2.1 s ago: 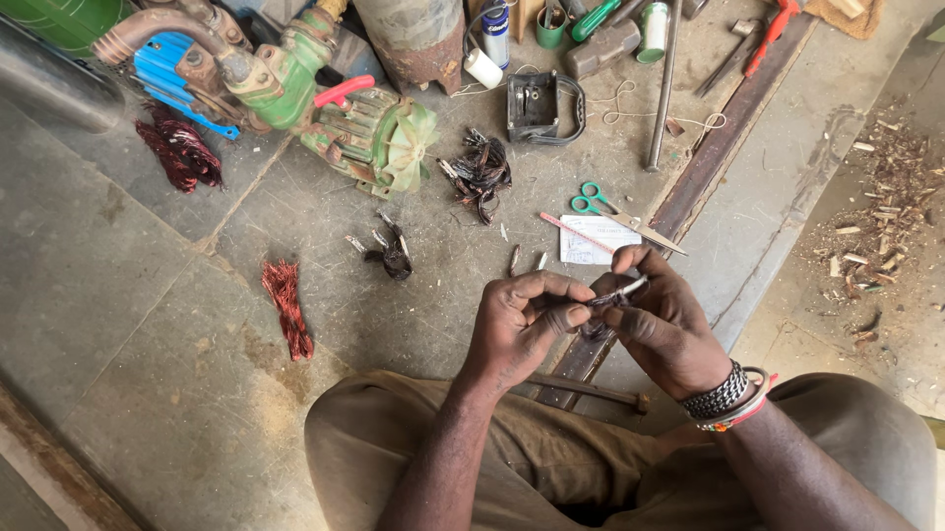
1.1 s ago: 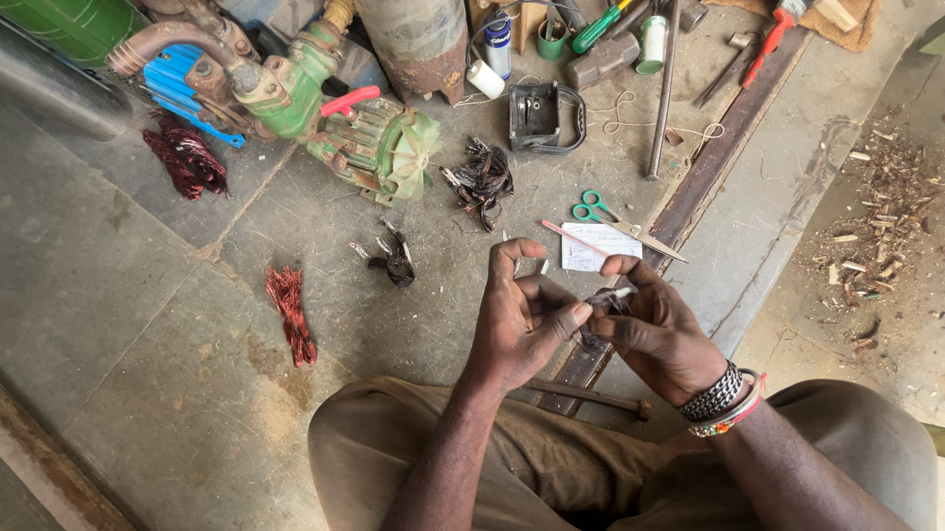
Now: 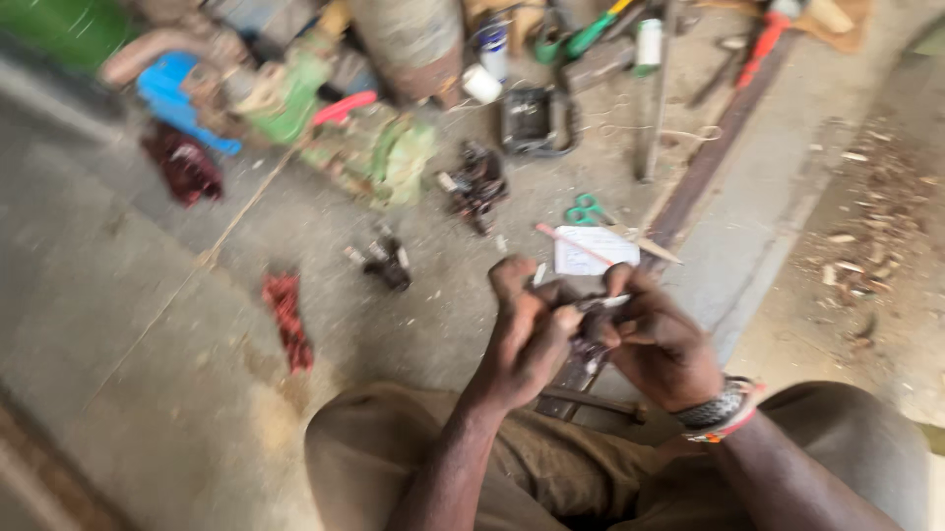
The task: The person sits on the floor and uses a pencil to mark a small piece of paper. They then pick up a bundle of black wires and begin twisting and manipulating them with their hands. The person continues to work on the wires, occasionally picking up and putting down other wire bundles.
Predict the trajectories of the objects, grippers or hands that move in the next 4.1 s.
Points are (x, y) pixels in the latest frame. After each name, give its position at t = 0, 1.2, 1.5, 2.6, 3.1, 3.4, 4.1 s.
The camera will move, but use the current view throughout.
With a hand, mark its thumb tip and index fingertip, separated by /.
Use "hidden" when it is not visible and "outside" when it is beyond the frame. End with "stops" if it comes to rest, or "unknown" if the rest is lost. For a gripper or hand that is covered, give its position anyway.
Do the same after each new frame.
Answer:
black wire bundle with white sleeves: (594, 319) (669, 311) (598, 321) (592, 337) (598, 338) (596, 332) (592, 331)
left hand: (563, 320)/(542, 272) (637, 312)/(624, 269) (579, 327)/(550, 280) (576, 338)/(529, 251) (573, 344)/(528, 245) (571, 335)/(516, 245) (572, 331)/(522, 245)
right hand: (619, 336)/(613, 296) (680, 326)/(702, 275) (615, 326)/(619, 266) (605, 346)/(600, 283) (602, 345)/(610, 295) (607, 346)/(601, 283) (600, 334)/(599, 277)

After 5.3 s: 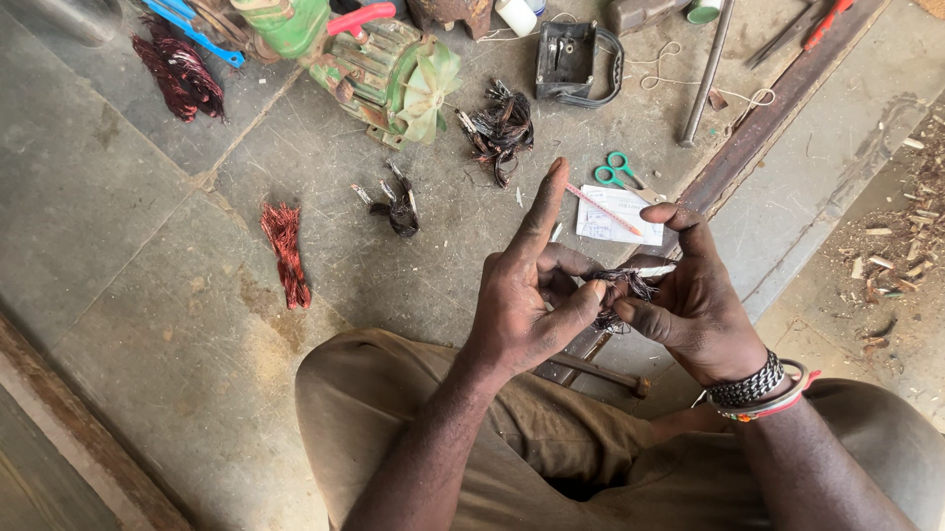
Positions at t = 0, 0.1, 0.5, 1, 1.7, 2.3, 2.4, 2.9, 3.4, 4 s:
black wire bundle with white sleeves: (623, 289) (623, 289) (622, 296) (618, 290) (626, 284) (624, 277) (627, 277) (629, 282) (634, 296) (643, 281)
left hand: (596, 287)/(547, 163) (594, 287)/(545, 163) (591, 293)/(549, 168) (588, 289)/(547, 167) (596, 278)/(535, 168) (591, 273)/(521, 164) (596, 274)/(520, 166) (606, 278)/(583, 192) (601, 297)/(574, 213) (608, 286)/(565, 207)
right hand: (622, 313)/(647, 213) (623, 313)/(649, 213) (622, 312)/(646, 221) (611, 300)/(646, 227) (608, 306)/(649, 227) (633, 289)/(641, 237) (647, 293)/(640, 236) (640, 296)/(646, 253) (680, 308)/(655, 250) (641, 298)/(659, 229)

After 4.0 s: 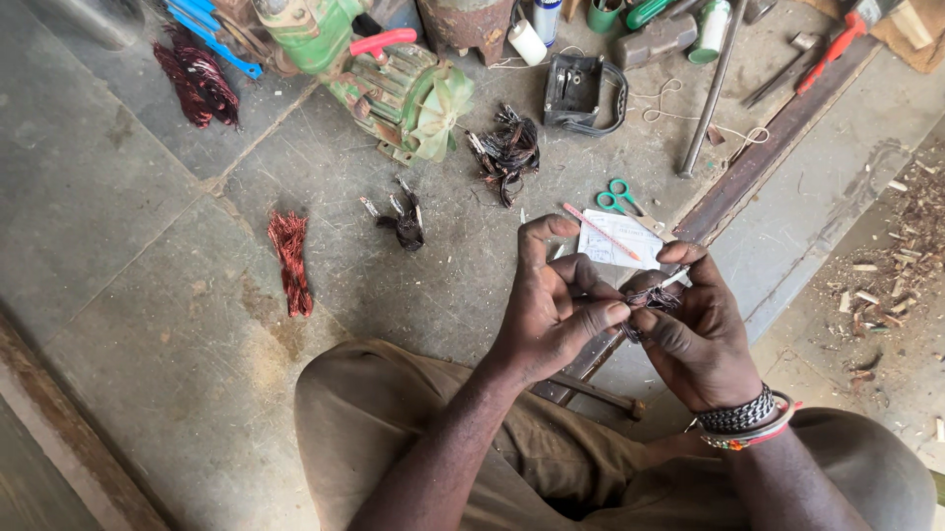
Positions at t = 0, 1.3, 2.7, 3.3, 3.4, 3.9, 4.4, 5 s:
black wire bundle with white sleeves: (650, 302) (636, 308) (641, 310) (642, 316) (640, 316) (629, 299) (641, 304) (645, 300)
left hand: (617, 305)/(577, 230) (609, 292)/(559, 222) (611, 300)/(566, 227) (611, 307)/(575, 234) (610, 307)/(573, 232) (604, 287)/(590, 246) (620, 312)/(624, 299) (612, 305)/(585, 251)
right hand: (648, 318)/(665, 254) (633, 325)/(655, 275) (628, 320)/(675, 253) (649, 330)/(665, 267) (642, 325)/(662, 261) (630, 318)/(666, 251) (654, 295)/(686, 266) (641, 312)/(679, 254)

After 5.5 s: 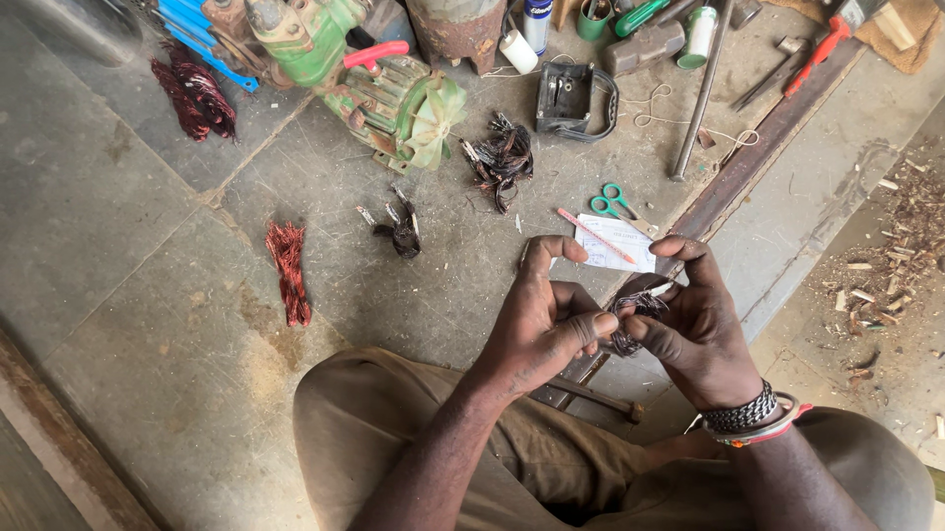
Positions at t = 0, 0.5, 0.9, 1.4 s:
right hand: (634, 326)/(656, 249) (642, 316)/(657, 246) (637, 317)/(658, 246) (635, 322)/(664, 273)

